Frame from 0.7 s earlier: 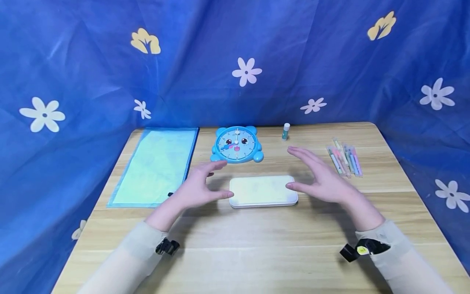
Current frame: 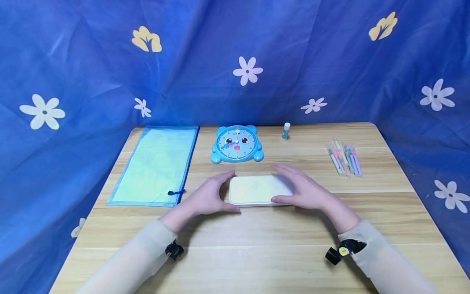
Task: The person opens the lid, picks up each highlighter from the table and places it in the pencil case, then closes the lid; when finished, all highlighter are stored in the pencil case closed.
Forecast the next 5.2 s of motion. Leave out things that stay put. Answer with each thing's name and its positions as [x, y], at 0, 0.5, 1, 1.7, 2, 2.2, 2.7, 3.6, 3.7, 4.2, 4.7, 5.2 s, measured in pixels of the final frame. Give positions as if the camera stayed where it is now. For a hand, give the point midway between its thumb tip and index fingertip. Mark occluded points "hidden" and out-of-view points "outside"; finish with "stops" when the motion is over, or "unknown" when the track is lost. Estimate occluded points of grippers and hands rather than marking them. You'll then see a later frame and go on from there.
white pencil case: [262, 191] [262, 191] [261, 191] [261, 190] [261, 190] [261, 189] [262, 188] [263, 183] [263, 182] [263, 180] stops
right hand: [260, 183] [253, 190] [251, 190] [251, 189] [251, 188] [253, 186] [261, 177] [276, 160] [276, 159] [275, 152] stops

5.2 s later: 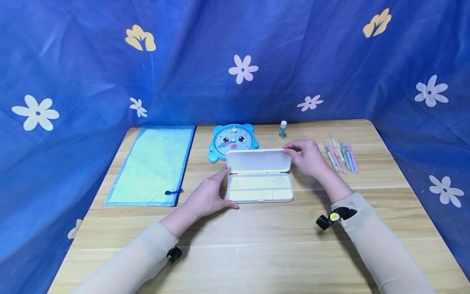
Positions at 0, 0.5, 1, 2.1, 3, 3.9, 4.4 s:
right hand: [271, 150] [271, 149] [272, 149] [294, 144] [319, 157] [320, 166] [324, 157]

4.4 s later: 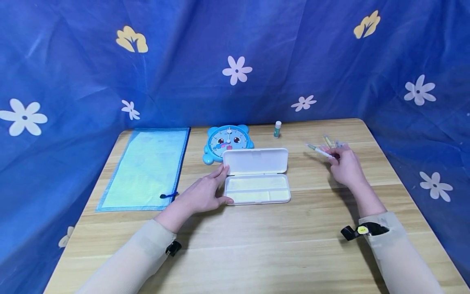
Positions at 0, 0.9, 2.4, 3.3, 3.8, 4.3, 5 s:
pale green highlighter: [322, 153] [293, 145] [248, 188] stops
right hand: [318, 156] [291, 148] [244, 186] [263, 169] [296, 150] [320, 148] [323, 163]

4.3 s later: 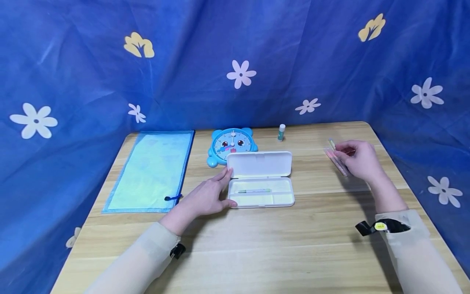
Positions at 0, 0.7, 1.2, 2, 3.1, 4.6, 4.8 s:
peach highlighter: [336, 163] [334, 161] [330, 163] [324, 144] [261, 171] [253, 188] [253, 188]
right hand: [324, 151] [328, 166] [324, 170] [319, 150] [255, 173] [296, 159] [311, 157]

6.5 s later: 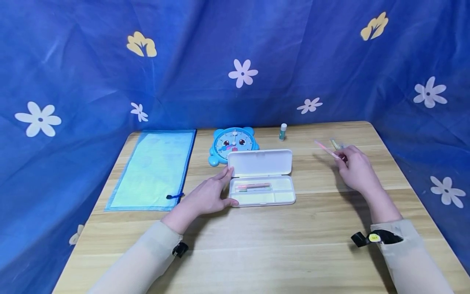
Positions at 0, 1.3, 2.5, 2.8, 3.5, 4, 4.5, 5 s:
pink highlighter: [330, 152] [256, 174] [253, 183] stops
yellow highlighter: [336, 145] [336, 145] [336, 145] [336, 145] [336, 145] [337, 150] [334, 150] [327, 146]
right hand: [325, 157] [253, 176] [257, 177] [276, 167] [326, 153] [330, 155] [327, 154] [323, 150]

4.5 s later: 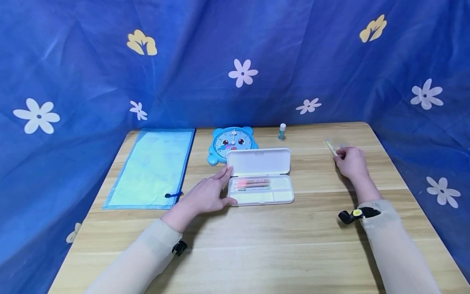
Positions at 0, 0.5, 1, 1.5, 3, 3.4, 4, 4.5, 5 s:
yellow highlighter: [333, 150] [326, 146] [310, 142] [277, 151] [249, 178] stops
right hand: [325, 154] [322, 150] [307, 146] [279, 154] [247, 180] [251, 178] [285, 163] [325, 154] [335, 165]

